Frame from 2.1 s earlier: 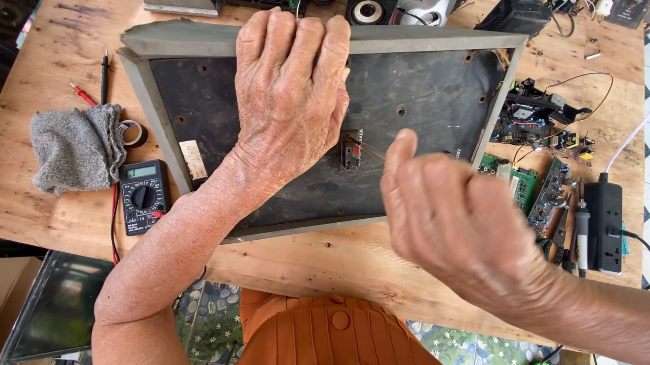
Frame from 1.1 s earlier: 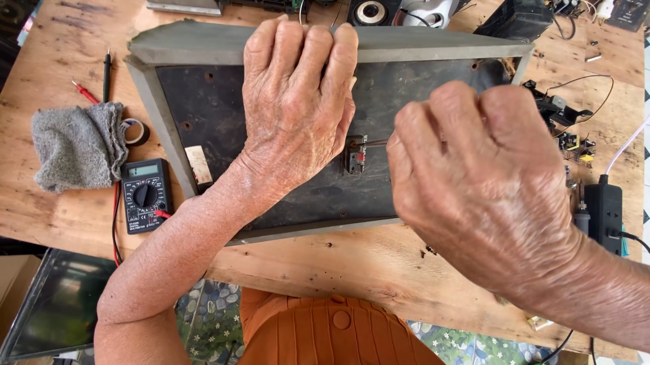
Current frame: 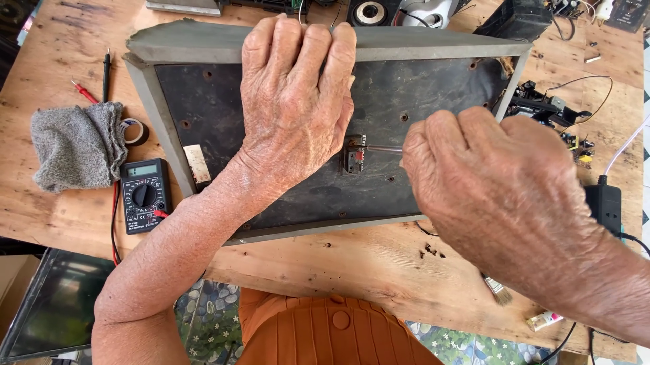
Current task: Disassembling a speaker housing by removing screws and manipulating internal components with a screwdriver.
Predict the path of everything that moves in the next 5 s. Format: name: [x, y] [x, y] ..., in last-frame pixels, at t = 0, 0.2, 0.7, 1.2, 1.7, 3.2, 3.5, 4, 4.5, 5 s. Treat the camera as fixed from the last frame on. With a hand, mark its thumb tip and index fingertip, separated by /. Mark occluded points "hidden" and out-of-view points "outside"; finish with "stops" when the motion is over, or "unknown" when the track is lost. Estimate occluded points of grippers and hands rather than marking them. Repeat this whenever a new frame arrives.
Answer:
clear-handled screwdriver: [394, 150] [394, 145] [399, 146] [404, 146] [395, 143] [373, 161] [385, 154] [403, 152] [405, 151] [397, 142]
left hand: [337, 68]/[343, 28] [337, 66]/[345, 30] [335, 71]/[347, 34] [337, 74]/[344, 40] [348, 72]/[346, 37] [341, 82]/[342, 41] [336, 77]/[344, 39] [339, 74]/[345, 41] [334, 72]/[346, 40] [347, 63]/[347, 32]
right hand: [459, 133]/[450, 172] [468, 124]/[458, 169] [410, 109]/[425, 149] [409, 146]/[461, 156] [397, 118]/[452, 154] [391, 172]/[403, 173] [471, 138]/[431, 142] [407, 154]/[460, 172] [426, 146]/[466, 163] [409, 142]/[464, 144]

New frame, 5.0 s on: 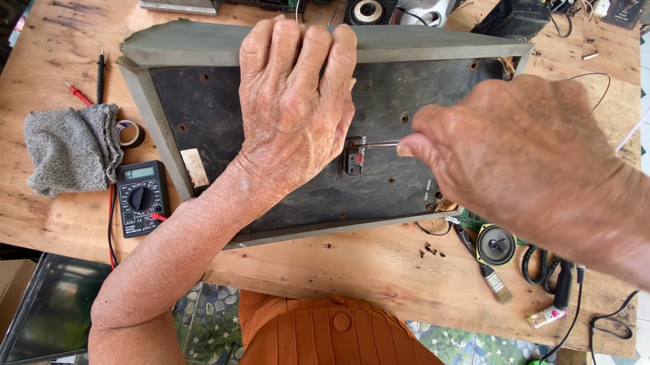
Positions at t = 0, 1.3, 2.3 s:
clear-handled screwdriver: [393, 144] [435, 124] [423, 152]
left hand: [341, 65]/[341, 34] [347, 57]/[352, 11] [333, 55]/[346, 27]
right hand: [405, 144]/[460, 146] [451, 137]/[455, 120] [435, 157]/[454, 144]

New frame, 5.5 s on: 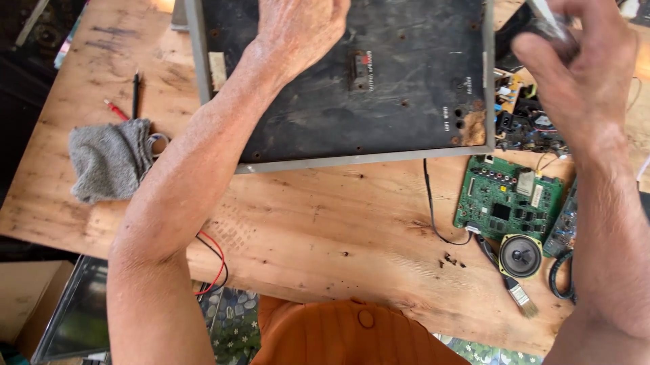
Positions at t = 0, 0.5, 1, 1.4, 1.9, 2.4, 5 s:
grey speaker housing with black back panel: hidden [340, 72] [350, 106] [356, 111] [337, 120] [334, 118] [345, 105]
clear-handled screwdriver: [548, 20] [506, 79] [517, 164] [512, 188] [506, 175] [520, 180] [410, 11]
right hand: [521, 38]/[540, 18] [506, 97]/[477, 92] [483, 177]/[487, 168] [471, 199]/[479, 172] [474, 189]/[473, 161] [494, 189]/[491, 163] outside

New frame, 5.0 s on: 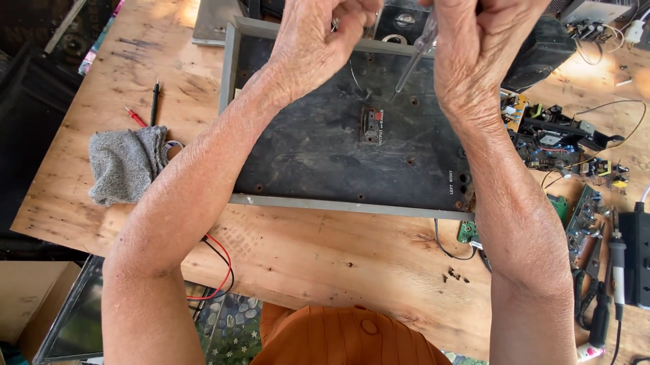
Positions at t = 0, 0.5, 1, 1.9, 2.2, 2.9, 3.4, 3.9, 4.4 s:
clear-handled screwdriver: [425, 43] [405, 48] [411, 42] [403, 44] [401, 44] [399, 49] [399, 55] [394, 59] [390, 54]
left hand: [347, 8]/[377, 11] [389, 84]/[383, 87] [392, 70]/[385, 76] [399, 82]/[379, 74] [392, 97]/[387, 92] [393, 97]/[384, 92] [387, 98]/[377, 102] [384, 100]/[369, 96] [386, 98]/[379, 95]
right hand: outside outside/[403, 25] outside/[410, 16] outside outside outside outside/[435, 14] outside outside

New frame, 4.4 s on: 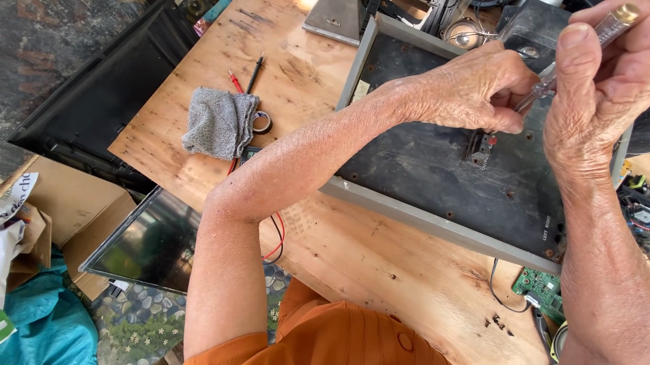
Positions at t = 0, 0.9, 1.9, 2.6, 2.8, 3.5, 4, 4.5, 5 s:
left hand: [510, 125]/[504, 121] [512, 127]/[505, 117] [515, 131]/[503, 120] [513, 127]/[501, 119] [516, 125]/[500, 119] [514, 128]/[498, 118] [510, 125]/[494, 121] stops
right hand: [584, 28]/[575, 30] [596, 34]/[586, 14] [600, 31]/[574, 50] [604, 28]/[614, 59] [604, 29]/[607, 57] [593, 29]/[587, 36] [592, 29]/[583, 40] [582, 32]/[576, 31] [582, 26]/[580, 34]

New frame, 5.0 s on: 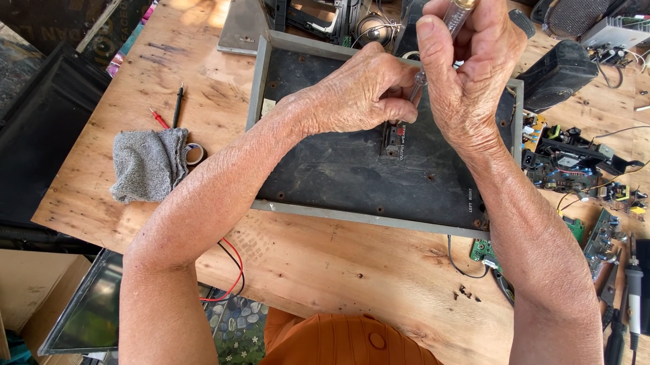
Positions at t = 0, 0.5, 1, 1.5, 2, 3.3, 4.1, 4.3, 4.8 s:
clear-handled screwdriver: [420, 78] [420, 80] [416, 86] [417, 82] [423, 78] [424, 88] [454, 66] [451, 66] [423, 94]
left hand: [408, 116]/[393, 113] [412, 118]/[395, 113] [410, 119]/[393, 114] [410, 119]/[399, 121] [409, 123]/[395, 119] [417, 118]/[398, 124] [410, 126]/[391, 121] stops
right hand: [432, 15]/[436, 22] [427, 19]/[461, 10] [418, 29]/[441, 16] [419, 34]/[434, 12] [444, 22]/[454, 5] [441, 17]/[445, 44] [436, 57]/[437, 39] [434, 53]/[435, 36] [421, 49]/[468, 52]

